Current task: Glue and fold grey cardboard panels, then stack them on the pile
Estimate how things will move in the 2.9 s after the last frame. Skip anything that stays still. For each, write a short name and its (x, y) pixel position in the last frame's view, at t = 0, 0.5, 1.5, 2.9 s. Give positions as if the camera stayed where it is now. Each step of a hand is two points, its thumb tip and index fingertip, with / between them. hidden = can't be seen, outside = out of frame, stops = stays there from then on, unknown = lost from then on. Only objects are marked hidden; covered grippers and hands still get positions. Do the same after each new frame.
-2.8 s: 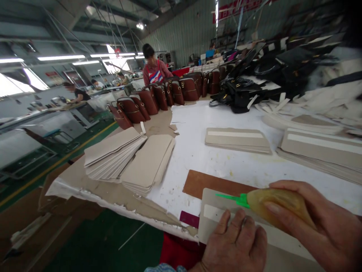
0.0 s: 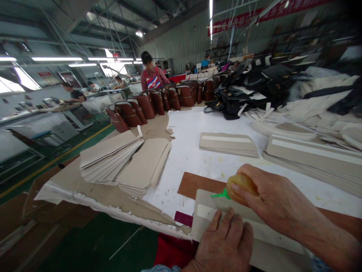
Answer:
glue bottle with green nozzle: (240, 188) (265, 193) (243, 186) (299, 200)
left hand: (252, 243)/(249, 227) (253, 247)/(249, 226) (251, 245)/(249, 227) (259, 257)/(247, 225)
right hand: (231, 185)/(243, 188) (252, 185)/(268, 192) (237, 179)/(246, 183) (284, 193)/(299, 202)

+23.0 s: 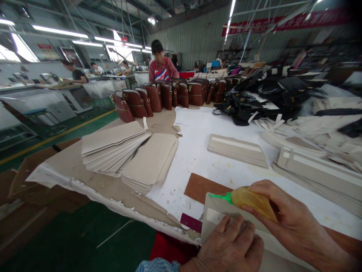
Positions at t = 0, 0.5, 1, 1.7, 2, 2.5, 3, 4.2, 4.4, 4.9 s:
glue bottle with green nozzle: (252, 202) (251, 199) (245, 195) (245, 193) (245, 193) (252, 193) (260, 195) (281, 199) (285, 200) (293, 201)
right hand: (248, 207)/(247, 195) (247, 199)/(243, 194) (235, 197)/(236, 189) (237, 194)/(236, 187) (236, 193)/(236, 186) (240, 196)/(241, 188) (244, 195)/(248, 190) (262, 199)/(269, 196) (267, 202)/(272, 197) (274, 203)/(280, 199)

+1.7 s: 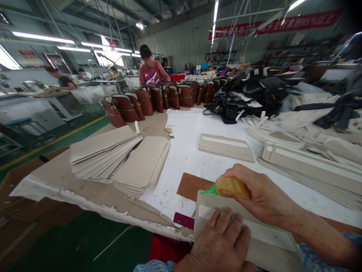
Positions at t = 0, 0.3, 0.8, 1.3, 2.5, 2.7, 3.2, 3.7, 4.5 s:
glue bottle with green nozzle: (231, 187) (231, 187) (237, 187) (245, 188) (262, 190) (266, 190) (272, 190) (282, 193) (308, 201)
left hand: outside/(247, 229) outside/(247, 229) outside/(248, 229) outside/(246, 228) outside/(247, 228) outside/(247, 228) (259, 270)/(247, 229) (259, 270)/(247, 229) (258, 266)/(247, 228)
right hand: (224, 189)/(223, 182) (224, 188)/(223, 182) (226, 190)/(228, 184) (230, 189)/(234, 184) (245, 192)/(253, 189) (251, 194)/(256, 189) (256, 194)/(263, 190) (266, 194)/(271, 192) (290, 198)/(291, 194)

